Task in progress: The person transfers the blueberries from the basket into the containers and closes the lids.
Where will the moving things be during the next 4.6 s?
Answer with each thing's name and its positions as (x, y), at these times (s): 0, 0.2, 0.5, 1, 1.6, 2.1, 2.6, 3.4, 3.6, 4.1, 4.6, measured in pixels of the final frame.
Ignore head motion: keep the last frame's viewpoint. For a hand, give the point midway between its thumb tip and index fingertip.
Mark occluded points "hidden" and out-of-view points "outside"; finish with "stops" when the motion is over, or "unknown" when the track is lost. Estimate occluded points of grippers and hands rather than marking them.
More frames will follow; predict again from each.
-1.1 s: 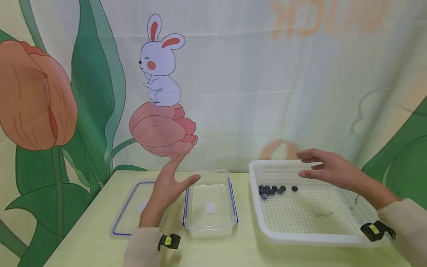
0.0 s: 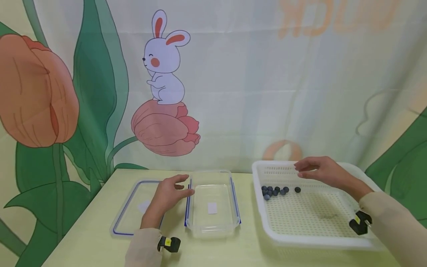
blueberry: (298, 190) (298, 190) (298, 190) (298, 190) (300, 192) (297, 189) (293, 172) (276, 163) (268, 167) (247, 172) (239, 179)
right hand: (290, 168) (290, 170) (290, 174) (290, 182) (290, 187) (289, 186) (285, 171) (272, 162) (263, 165) (245, 170) (237, 177)

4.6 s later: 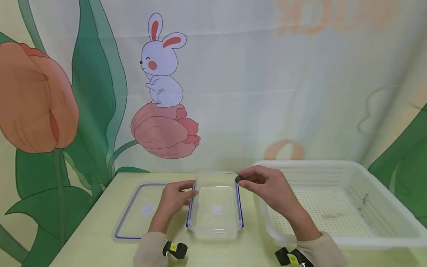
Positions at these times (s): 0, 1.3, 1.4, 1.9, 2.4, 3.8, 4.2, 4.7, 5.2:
blueberry: (238, 179) (212, 219) (212, 220) (203, 222) stops
right hand: (237, 177) (211, 214) (211, 214) (213, 212) (226, 194) (272, 161) (277, 167) (280, 177) (283, 185)

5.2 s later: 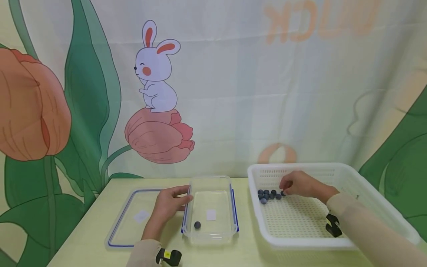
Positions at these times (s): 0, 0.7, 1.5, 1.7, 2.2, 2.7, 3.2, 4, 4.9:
blueberry: (284, 193) (282, 181) (269, 166) (260, 170) (240, 180) (226, 194) (213, 212) (215, 237) (215, 237)
right hand: (277, 188) (276, 178) (265, 164) (258, 168) (239, 178) (225, 190) (212, 208) (213, 217) (228, 195)

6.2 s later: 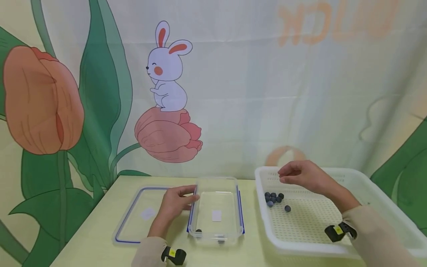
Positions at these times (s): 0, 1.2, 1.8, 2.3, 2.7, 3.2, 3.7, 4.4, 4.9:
blueberry: (288, 208) (288, 207) (284, 190) (272, 170) (258, 167) (241, 183) (226, 196) (213, 222) (216, 228)
right hand: (274, 175) (279, 201) (277, 184) (268, 167) (256, 165) (240, 178) (224, 191) (211, 216) (213, 213)

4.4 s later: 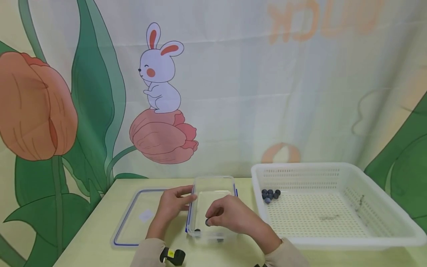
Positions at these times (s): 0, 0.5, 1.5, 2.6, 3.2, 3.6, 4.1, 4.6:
blueberry: (278, 192) (278, 192) (278, 192) (278, 192) (278, 192) (279, 195) (277, 182) (271, 168)
right hand: (208, 215) (210, 213) (244, 177) (268, 175) (272, 186) (275, 191) (272, 178) (268, 166)

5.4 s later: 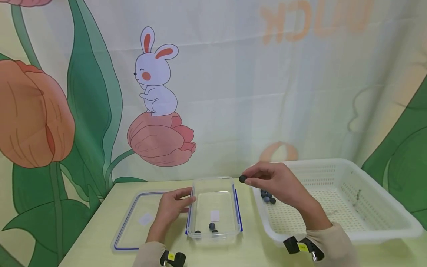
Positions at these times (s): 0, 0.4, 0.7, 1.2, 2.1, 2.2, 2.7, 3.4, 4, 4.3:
blueberry: (242, 179) (226, 197) (219, 209) (219, 224) (205, 237) stops
right hand: (243, 176) (227, 194) (220, 205) (219, 217) (226, 203) (231, 196) (250, 177) (260, 165) (263, 178) (265, 185)

